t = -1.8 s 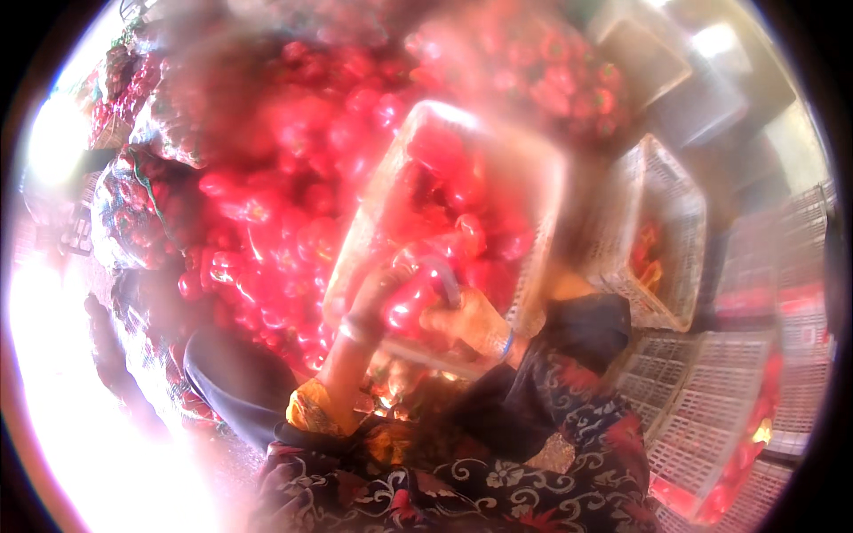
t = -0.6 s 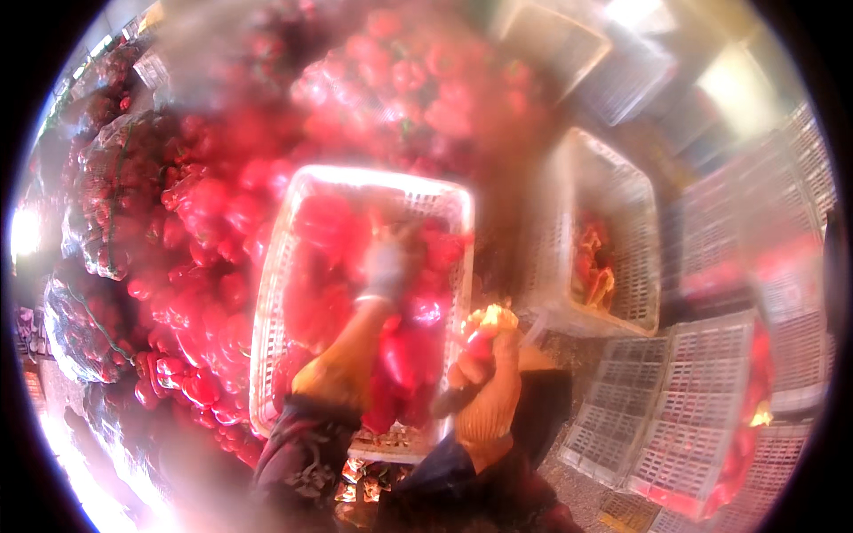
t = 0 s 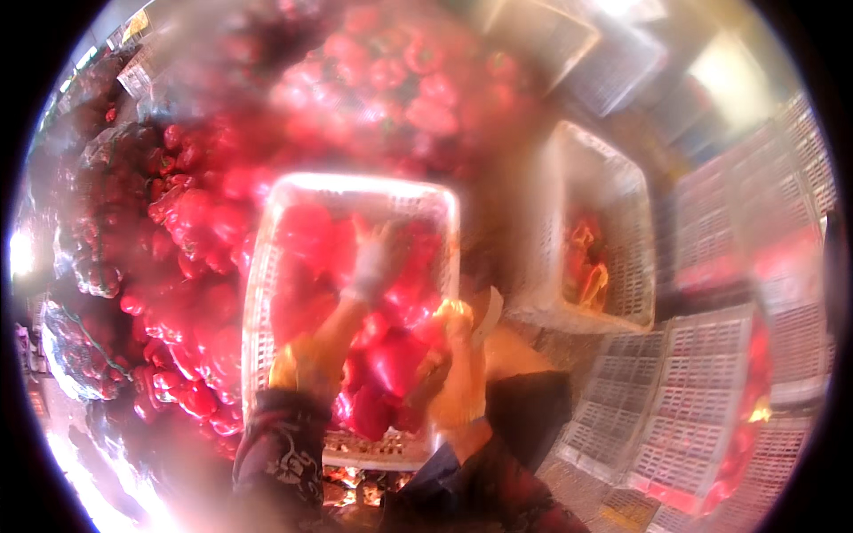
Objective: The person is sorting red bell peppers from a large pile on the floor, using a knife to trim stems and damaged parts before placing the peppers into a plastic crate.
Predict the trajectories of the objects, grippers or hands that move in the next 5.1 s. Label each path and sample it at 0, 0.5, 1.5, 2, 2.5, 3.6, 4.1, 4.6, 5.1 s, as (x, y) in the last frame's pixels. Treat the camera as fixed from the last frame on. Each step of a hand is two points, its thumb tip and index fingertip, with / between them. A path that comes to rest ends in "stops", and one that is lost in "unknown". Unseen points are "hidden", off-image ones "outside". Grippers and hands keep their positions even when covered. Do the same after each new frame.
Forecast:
curved knife: (482, 326) (382, 407) (314, 405) (255, 400) (273, 396) (316, 409) (460, 279) (541, 331) (472, 314)
red bell pepper: hidden hidden (238, 339) (223, 399) (238, 424) (263, 401) (212, 355) (383, 241) hidden
pepper core with stem: (453, 314) (365, 355) hidden hidden hidden hidden hidden hidden hidden
left hand: (404, 243)/(399, 229) (367, 379)/(366, 356) (254, 337)/(241, 326) (225, 404)/(226, 393) (235, 413)/(229, 396) (248, 387)/(241, 364) (195, 352)/(175, 317) (407, 248)/(403, 223) (309, 327)/(303, 315)
right hand: (465, 318)/(445, 316) (380, 362)/(361, 360) (311, 425)/(310, 405) (248, 411)/(268, 422) (274, 412)/(277, 420) (299, 429)/(303, 429) (427, 271)/(420, 304) (513, 322)/(505, 307) (440, 304)/(437, 288)

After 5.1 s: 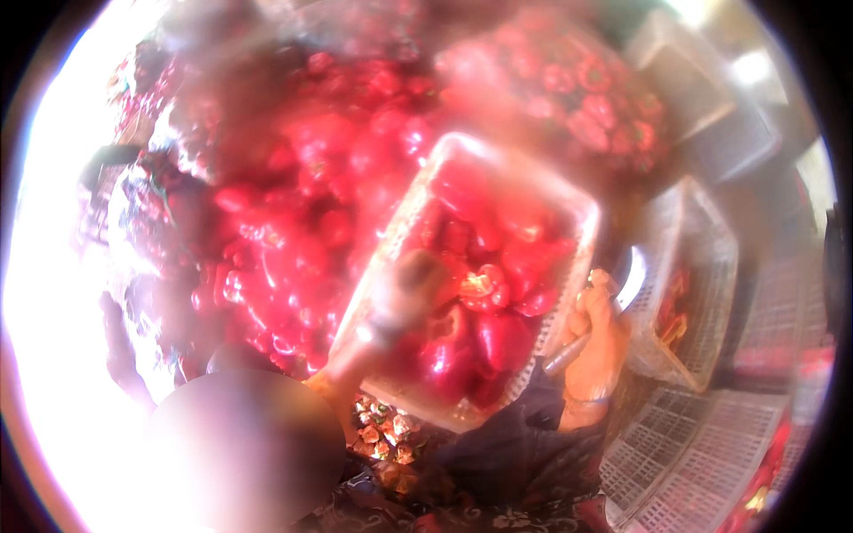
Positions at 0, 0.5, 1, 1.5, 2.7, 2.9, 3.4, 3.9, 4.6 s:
curved knife: (618, 301) (558, 264) (495, 271) (349, 349) (390, 337) (401, 321) (455, 332) (528, 344) (514, 353)
red bell pepper: hidden hidden (309, 297) (337, 349) (358, 344) (362, 337) (323, 333) hidden hidden
left hand: (443, 275)/(439, 263) (300, 306)/(291, 294) (319, 302)/(313, 287) (337, 353)/(323, 332) (324, 316)/(339, 330) (323, 318)/(341, 326) (290, 301)/(315, 306) (462, 353)/(463, 326) (434, 350)/(437, 342)
right hand: (601, 284)/(593, 272) (539, 265)/(536, 255) (467, 286)/(466, 283) (346, 359)/(342, 344) (374, 344)/(380, 351) (387, 325)/(390, 334) (493, 275)/(481, 286) (509, 355)/(511, 351) (496, 349)/(483, 345)

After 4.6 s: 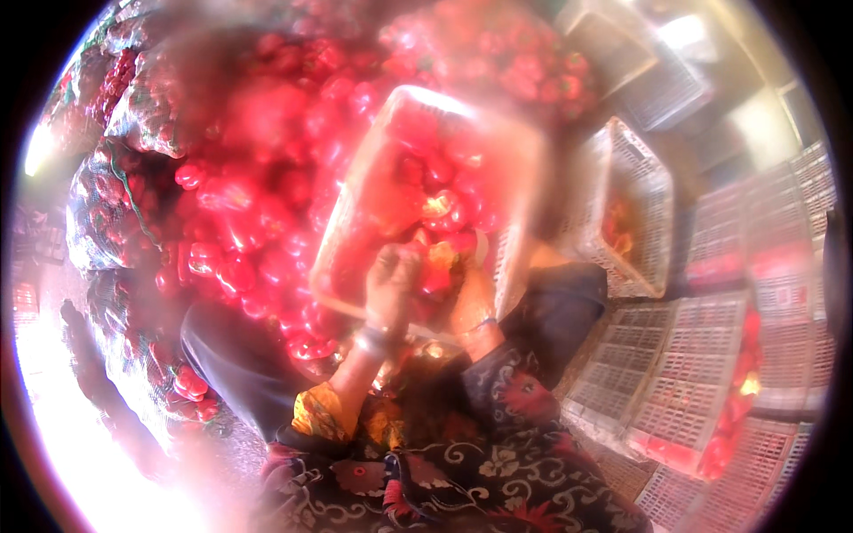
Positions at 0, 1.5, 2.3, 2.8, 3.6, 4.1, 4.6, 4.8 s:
curved knife: (477, 257) (344, 268) (340, 271) (346, 256) (379, 239) (381, 203) (379, 213) (360, 194)
red bell pepper: hidden (268, 289) (310, 288) (313, 271) (326, 250) (333, 217) (337, 218) (331, 211)
left hand: (407, 251)/(408, 248) (260, 298)/(244, 262) (320, 286)/(299, 259) (305, 244)/(303, 254) (345, 247)/(326, 212) (326, 186)/(327, 199) (325, 185)/(325, 199) (323, 197)/(321, 202)
right hand: (461, 255)/(447, 256) (328, 287)/(328, 278) (335, 286)/(335, 272) (336, 266)/(338, 257) (362, 245)/(356, 255) (366, 212)/(361, 216) (358, 213)/(354, 221) (353, 206)/(351, 218)

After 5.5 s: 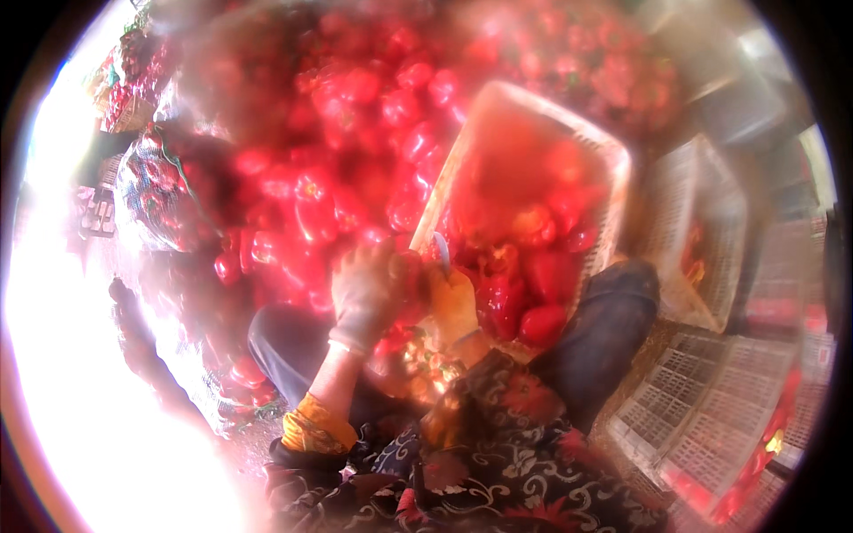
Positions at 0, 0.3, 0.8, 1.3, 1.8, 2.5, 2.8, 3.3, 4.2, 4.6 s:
curved knife: (444, 260) (442, 272) (459, 283) (496, 253) (657, 251) (639, 240) (630, 235) (588, 233) hidden hidden
red bell pepper: (407, 282) (404, 291) (397, 292) (393, 283) (375, 226) (559, 175) hidden hidden hidden hidden
pepper core with stem: hidden hidden hidden (454, 236) (607, 227) (640, 239) (597, 225) (547, 217) hidden hidden
left hand: (406, 262)/(392, 249) (398, 264)/(386, 261) (377, 252)/(371, 261) (369, 248)/(364, 252) (389, 217)/(361, 198) (583, 178)/(578, 175) (563, 207)/(582, 204) (556, 269)/(560, 238) (363, 290)/(360, 281) (401, 342)/(391, 338)
right hand: (430, 269)/(420, 271) (428, 281)/(418, 285) (437, 289)/(428, 292) (480, 245)/(483, 235) (640, 236)/(622, 242) (671, 255)/(653, 257) (626, 230)/(611, 232) (599, 213)/(580, 216) (447, 371)/(452, 364) (445, 369)/(449, 363)

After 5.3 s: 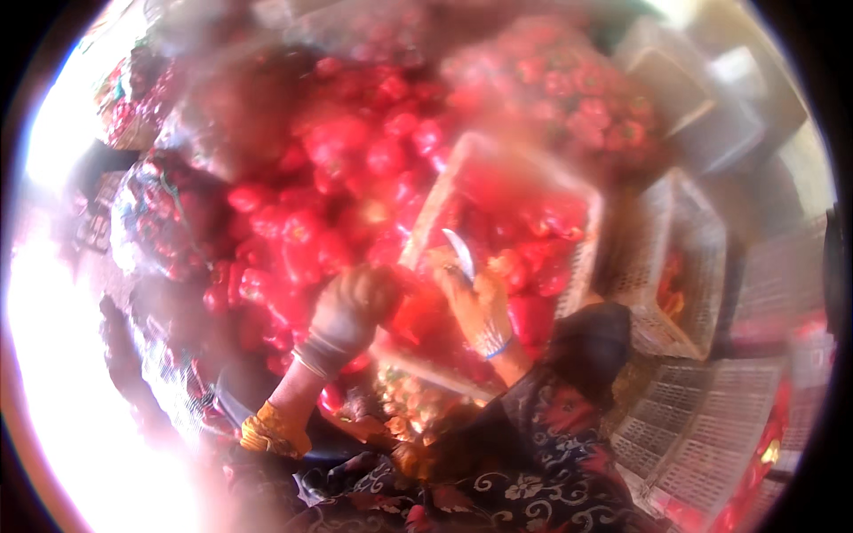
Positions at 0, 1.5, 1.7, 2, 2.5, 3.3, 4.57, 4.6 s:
curved knife: (465, 264) (526, 309) (509, 314) (493, 307) (499, 293) (489, 268) hidden hidden
red bell pepper: (411, 309) (436, 321) (430, 334) hidden hidden hidden hidden hidden
red bell pepper: hidden hidden hidden hidden hidden (369, 323) (393, 295) (386, 297)
pepper core with stem: hidden (520, 266) (499, 274) (472, 286) (465, 307) hidden hidden hidden
left hand: (387, 298)/(391, 275) (448, 315)/(436, 280) (451, 361)/(452, 324) (459, 334)/(452, 297) (485, 306)/(466, 284) (372, 328)/(371, 329) (368, 261)/(371, 252) (370, 261)/(372, 252)
right hand: (440, 272)/(433, 266) (539, 257)/(527, 250) (518, 265)/(497, 257) (491, 273)/(472, 271) (489, 300)/(478, 303) (469, 269)/(464, 267) (395, 314)/(402, 298) (393, 315)/(403, 294)

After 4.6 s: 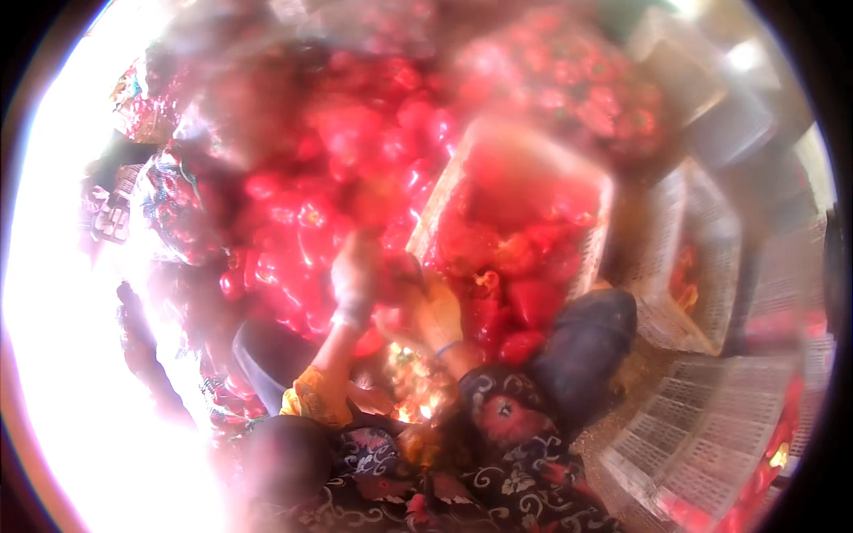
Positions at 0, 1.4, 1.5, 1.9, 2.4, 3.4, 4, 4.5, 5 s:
curved knife: hidden (425, 276) (437, 273) (419, 306) (435, 269) (531, 332) (474, 342) (481, 351) (484, 289)
red bell pepper: (391, 278) (394, 298) (404, 294) (400, 298) (404, 290) (498, 151) (487, 154) (473, 170) (462, 165)
pepper core with stem: hidden hidden hidden hidden hidden (480, 339) (443, 355) (447, 367) (470, 285)
left hand: (375, 243)/(377, 234) (380, 282)/(374, 273) (386, 273)/(382, 273) (386, 274)/(384, 278) (410, 317)/(384, 260) (516, 158)/(523, 125) (520, 150)/(511, 135) (497, 165)/(494, 150) (407, 236)/(408, 216)
right hand: (397, 295)/(408, 276) (413, 284)/(412, 282) (422, 277)/(418, 277) (417, 304)/(416, 298) (416, 281)/(410, 282) (507, 333)/(498, 328) (462, 339)/(455, 340) (466, 351)/(461, 347) (472, 302)/(465, 291)

